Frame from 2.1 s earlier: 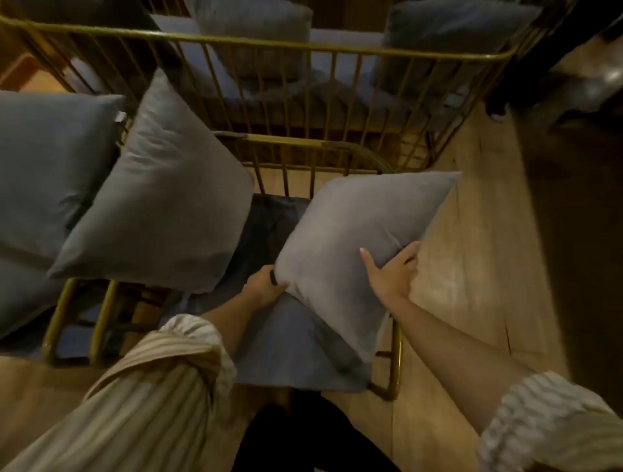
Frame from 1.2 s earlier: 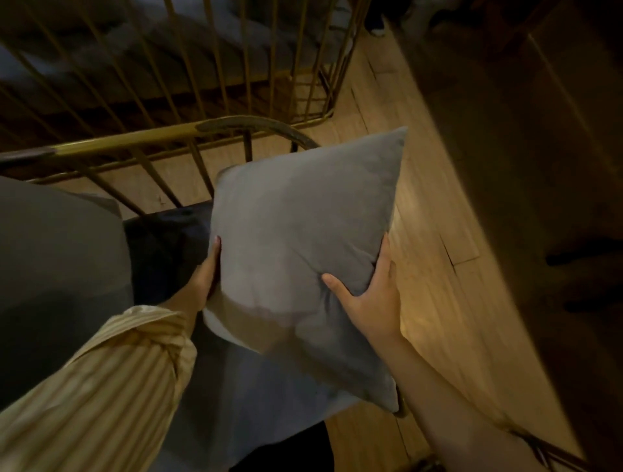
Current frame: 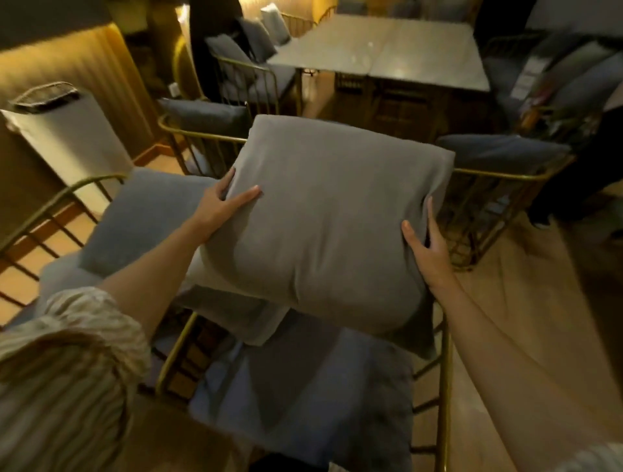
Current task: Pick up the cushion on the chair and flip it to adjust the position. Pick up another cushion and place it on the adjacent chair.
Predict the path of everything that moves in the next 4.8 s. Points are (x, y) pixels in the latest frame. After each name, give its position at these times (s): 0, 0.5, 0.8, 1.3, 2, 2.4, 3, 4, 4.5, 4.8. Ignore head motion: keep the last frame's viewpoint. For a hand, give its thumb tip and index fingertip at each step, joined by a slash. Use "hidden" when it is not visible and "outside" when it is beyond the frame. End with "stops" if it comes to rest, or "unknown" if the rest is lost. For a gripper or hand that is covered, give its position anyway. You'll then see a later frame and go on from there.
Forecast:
gray square cushion: (326, 226) (168, 212) (95, 214) (124, 228) (99, 229) stops
gray square cushion: (243, 311) (243, 311) (243, 311) (243, 311) (243, 311) (241, 245) (252, 253) (303, 336) (305, 362) (308, 363)
left hand: (261, 181)/(233, 164) (28, 189)/(3, 180) outside (74, 227)/(46, 228) (91, 201)/(87, 197) (228, 240)/(221, 218) (240, 249)/(233, 230) (259, 322)/(256, 301) (272, 361)/(258, 328) (266, 363)/(245, 352)
right hand: (403, 218)/(432, 194) (198, 186)/(223, 146) (87, 175)/(123, 142) (85, 209)/(101, 178) (156, 197)/(176, 180) (259, 261)/(278, 255) (281, 310)/(303, 312) (351, 345)/(367, 358) (339, 372)/(366, 384) (337, 376)/(367, 386)

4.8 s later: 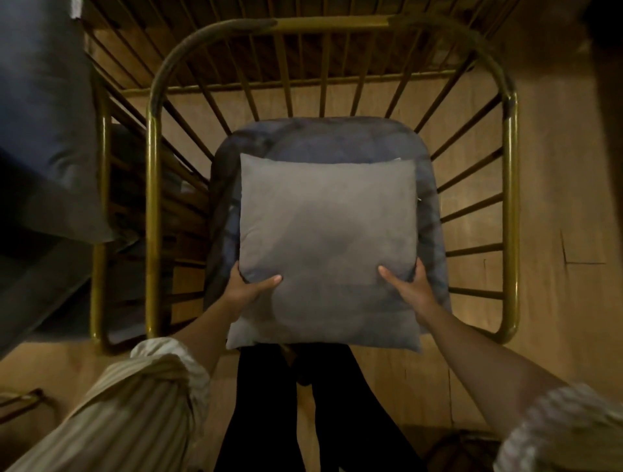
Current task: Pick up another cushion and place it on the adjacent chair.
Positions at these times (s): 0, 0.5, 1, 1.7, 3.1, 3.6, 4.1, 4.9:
gray square cushion: outside outside outside outside outside (143, 20) (337, 11) (338, 41)
left hand: (281, 276)/(244, 262) (272, 288)/(245, 273) (235, 260)/(171, 229) outside outside outside outside (259, 7)/(205, 16)
right hand: (382, 266)/(406, 254) (379, 277)/(407, 260) (314, 243)/(343, 194) outside outside outside outside (435, 19)/(459, 28)

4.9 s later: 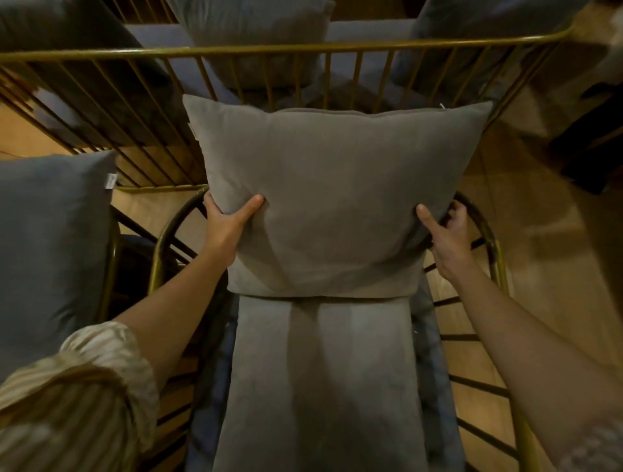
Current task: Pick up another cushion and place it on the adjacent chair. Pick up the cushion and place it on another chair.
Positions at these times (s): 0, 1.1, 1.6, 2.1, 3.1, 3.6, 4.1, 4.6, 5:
gray square cushion: (333, 200) (336, 223) stops
gray cushion with white tag: (49, 253) (49, 253) (49, 253) (45, 255) (91, 257) (62, 266) (86, 289) (224, 439) (309, 445)
left hand: (263, 194)/(217, 184) (204, 306)/(173, 267) outside outside outside outside outside (53, 355)/(137, 313) (230, 405)/(226, 333)
right hand: (416, 205)/(438, 196) (362, 277)/(387, 250) (48, 414)/(113, 345) outside outside/(87, 252) outside/(92, 260) outside/(143, 342) outside outside

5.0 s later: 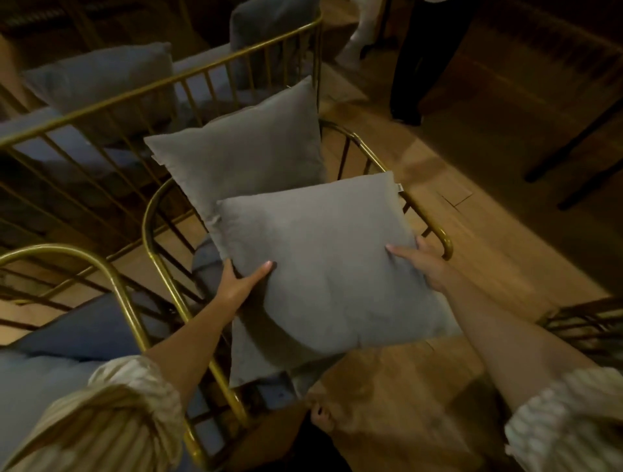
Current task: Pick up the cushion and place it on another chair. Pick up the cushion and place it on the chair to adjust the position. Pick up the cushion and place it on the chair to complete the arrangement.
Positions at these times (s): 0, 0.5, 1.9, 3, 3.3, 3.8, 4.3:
gray cushion with white tag: (326, 272) (324, 281) (159, 392) stops
gray cushion with dark side trim: (44, 389) (44, 389) outside outside outside (39, 463) (39, 463)
left hand: (269, 260)/(239, 251) (272, 305)/(237, 278) outside outside outside outside outside/(22, 468)
right hand: (382, 245)/(399, 233) (355, 272)/(378, 256) (73, 448)/(118, 408) (82, 433)/(114, 389) (65, 440)/(127, 387) outside/(108, 447) (167, 418)/(191, 382)

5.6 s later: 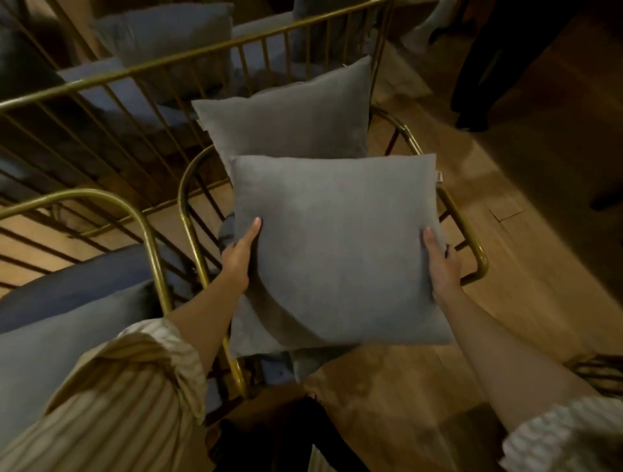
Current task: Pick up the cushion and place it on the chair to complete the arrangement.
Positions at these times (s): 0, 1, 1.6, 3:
gray cushion with white tag: (341, 251) outside outside outside
left hand: (259, 215)/(254, 232) outside outside outside
right hand: (427, 226)/(435, 240) outside/(60, 212) outside/(46, 197) outside

